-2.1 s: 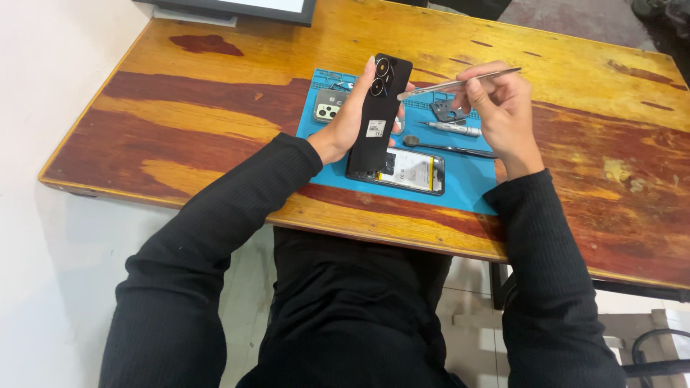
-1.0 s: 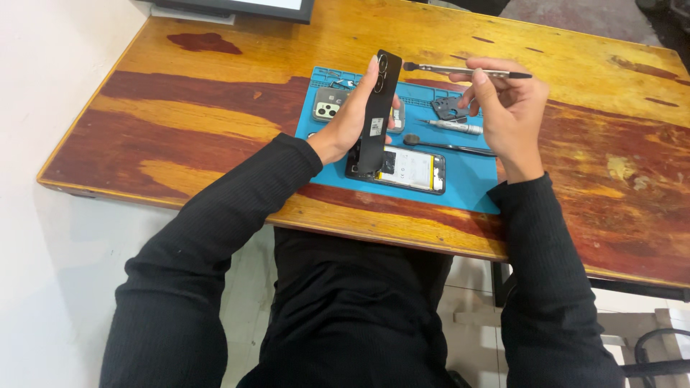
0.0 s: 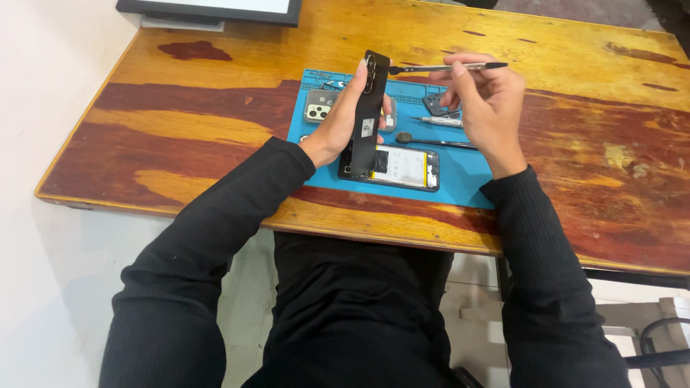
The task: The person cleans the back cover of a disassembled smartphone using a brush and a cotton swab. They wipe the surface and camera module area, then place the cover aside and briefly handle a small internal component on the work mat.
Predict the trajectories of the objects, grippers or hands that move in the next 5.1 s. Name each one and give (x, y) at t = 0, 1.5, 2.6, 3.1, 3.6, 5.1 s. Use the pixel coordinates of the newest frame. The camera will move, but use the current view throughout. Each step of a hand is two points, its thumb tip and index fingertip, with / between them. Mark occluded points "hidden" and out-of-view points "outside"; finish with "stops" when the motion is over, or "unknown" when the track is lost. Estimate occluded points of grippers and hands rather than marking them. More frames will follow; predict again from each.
black phone back cover: (369, 115) (370, 117) (371, 116) (371, 118) (367, 117) (380, 126)
flat metal pry tool: (447, 68) (450, 72) (444, 69) (446, 65) (458, 60) (477, 61)
left hand: (360, 64)/(385, 110) (363, 69)/(384, 91) (364, 67)/(388, 94) (362, 72)/(394, 70) (359, 66)/(388, 111) (387, 99)/(386, 98)
right hand: (458, 65)/(448, 59) (466, 64)/(453, 63) (458, 65)/(448, 61) (460, 64)/(451, 59) (474, 58)/(464, 54) (490, 48)/(480, 58)

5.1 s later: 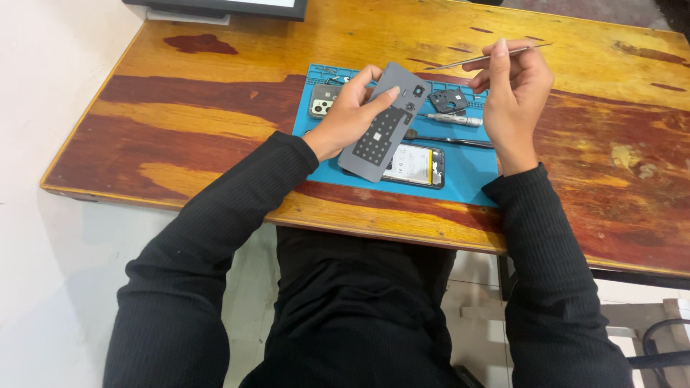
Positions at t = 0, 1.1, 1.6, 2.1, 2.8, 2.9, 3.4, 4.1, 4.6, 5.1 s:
black phone back cover: (385, 122) (370, 116) (368, 111) (371, 108) (360, 93) (357, 84) (368, 102) (396, 116) (389, 117) (387, 115)
flat metal pry tool: (485, 57) (462, 60) (431, 78) (410, 83) (414, 83) (414, 86) (428, 83) (442, 97) (430, 112) (425, 113)
left hand: (393, 95)/(391, 93) (368, 75)/(410, 102) (365, 71)/(405, 93) (376, 77)/(401, 71) (353, 50)/(392, 66) (336, 42)/(385, 51) (378, 78)/(392, 74) (409, 98)/(413, 96) (400, 96)/(415, 105) (395, 88)/(414, 105)
right hand: (499, 44)/(488, 55) (471, 61)/(464, 52) (436, 84)/(432, 70) (416, 107)/(411, 96) (420, 102)/(417, 90) (419, 101)/(417, 91) (423, 94)/(425, 91) (427, 105)/(424, 107) (415, 121)/(410, 118) (411, 125)/(413, 122)

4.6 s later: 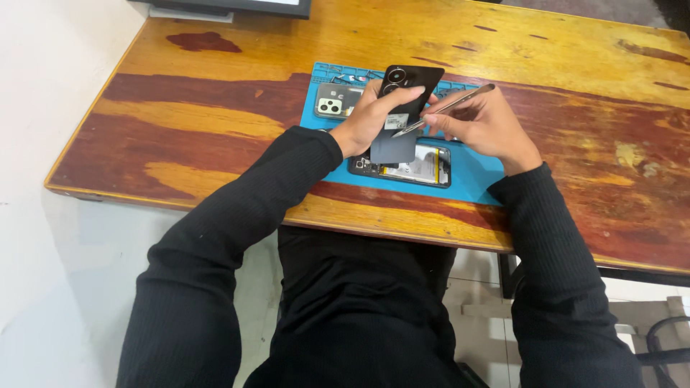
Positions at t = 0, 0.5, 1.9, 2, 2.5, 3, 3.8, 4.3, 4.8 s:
flat metal pry tool: (444, 110) (440, 111) (429, 115) (425, 118) (415, 128) (426, 124) (413, 124) stops
left hand: (416, 94)/(429, 103) (411, 85)/(429, 102) (393, 69)/(428, 96) (392, 69)/(428, 90) (390, 69)/(429, 81) (403, 74)/(433, 101) (396, 74)/(435, 97) (399, 75)/(434, 100) (396, 75)/(433, 102)
right hand: (429, 118)/(424, 115) (425, 122)/(426, 119) (415, 127)/(416, 125) (412, 129)/(413, 128) (400, 143)/(401, 138) (411, 138)/(408, 144) (400, 137)/(399, 143) (402, 134)/(402, 141) (398, 132)/(399, 136)

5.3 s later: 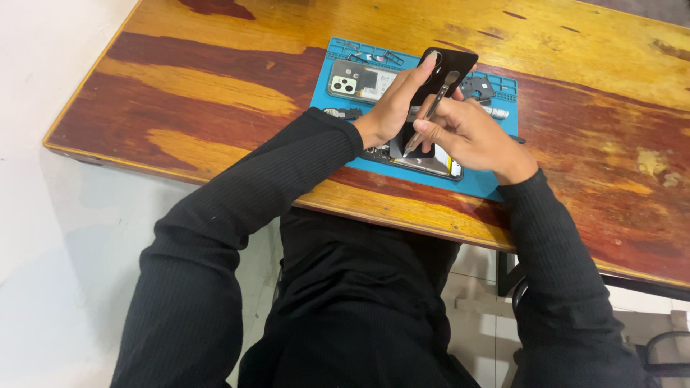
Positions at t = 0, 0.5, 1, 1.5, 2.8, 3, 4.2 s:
black phone back cover: (431, 100) (431, 99) (431, 99) (432, 98) (419, 84) (418, 84) (405, 77)
flat metal pry tool: (431, 112) (432, 110) (431, 113) (431, 113) (504, 109) (505, 111) (524, 97)
black cleaning brush: hidden hidden hidden hidden (467, 131) (467, 131) (487, 98)
left hand: (429, 57)/(462, 95) (427, 55)/(460, 94) (426, 56)/(458, 94) (426, 55)/(459, 92) (397, 21)/(457, 51) (401, 26)/(456, 47) (382, 9)/(438, 43)
right hand: (419, 127)/(419, 128) (421, 122)/(419, 124) (419, 126)/(416, 128) (419, 128)/(417, 127) (483, 137)/(491, 125) (485, 145)/(489, 132) (512, 97)/(513, 117)

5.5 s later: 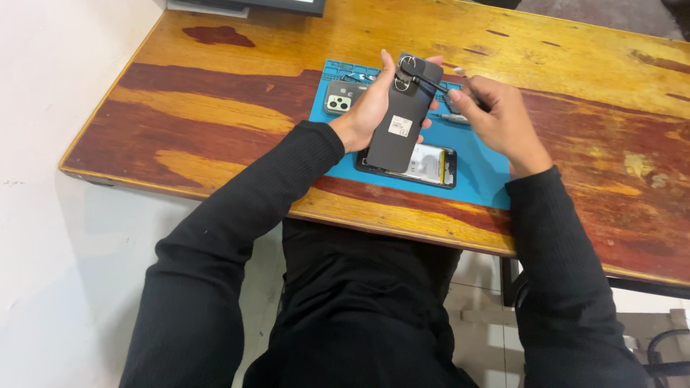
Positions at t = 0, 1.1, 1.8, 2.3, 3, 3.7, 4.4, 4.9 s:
black phone back cover: (404, 113) (406, 121) (400, 90) (387, 103) (384, 99) (340, 84) (336, 90) (335, 94)
flat metal pry tool: (472, 91) (484, 101) (504, 72) (466, 108) (458, 113) (478, 115) (486, 131) (478, 150)
black cleaning brush: (440, 88) (444, 101) (471, 64) (416, 117) (422, 123) (454, 125) (448, 134) (456, 133)
left hand: (386, 51)/(440, 58) (382, 56)/(441, 89) (407, 106)/(430, 69) (401, 131)/(409, 83) (399, 127)/(410, 80) (369, 109)/(358, 63) (370, 112)/(358, 73) (375, 115)/(356, 65)
right hand: (452, 95)/(468, 110) (456, 110)/(483, 122) (492, 73)/(507, 98) (452, 117)/(483, 129) (442, 125)/(477, 131) (472, 124)/(482, 130) (473, 140)/(483, 135) (475, 132)/(475, 116)

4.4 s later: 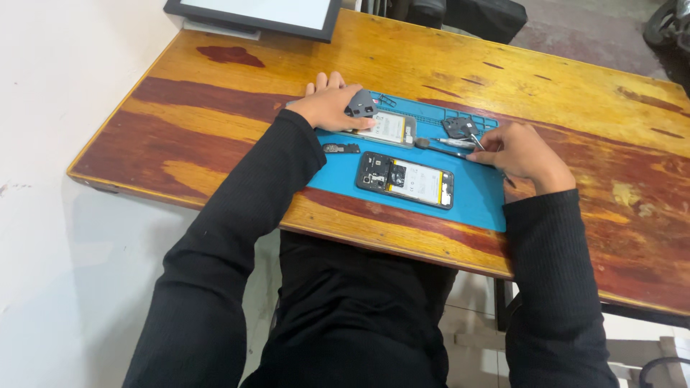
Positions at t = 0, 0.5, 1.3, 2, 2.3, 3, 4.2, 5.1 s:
flat metal pry tool: (485, 152) (477, 168) stops
silver precision screwdriver: (460, 143) (459, 145) (511, 161) (464, 124) (483, 119) (466, 124) (447, 136) (461, 128)
left hand: (373, 129)/(362, 91) (377, 132)/(360, 84) (409, 151)/(413, 127) (444, 151)/(443, 155) (421, 204)/(432, 159) (409, 199)/(411, 151) (411, 201)/(414, 152) (423, 189)/(433, 149)
right hand: (471, 159)/(480, 154) (473, 151)/(473, 136) (494, 114)/(501, 120) (448, 123)/(449, 120) (462, 121)/(463, 124) (453, 133)/(472, 109) (435, 123)/(471, 136) (454, 124)/(468, 124)

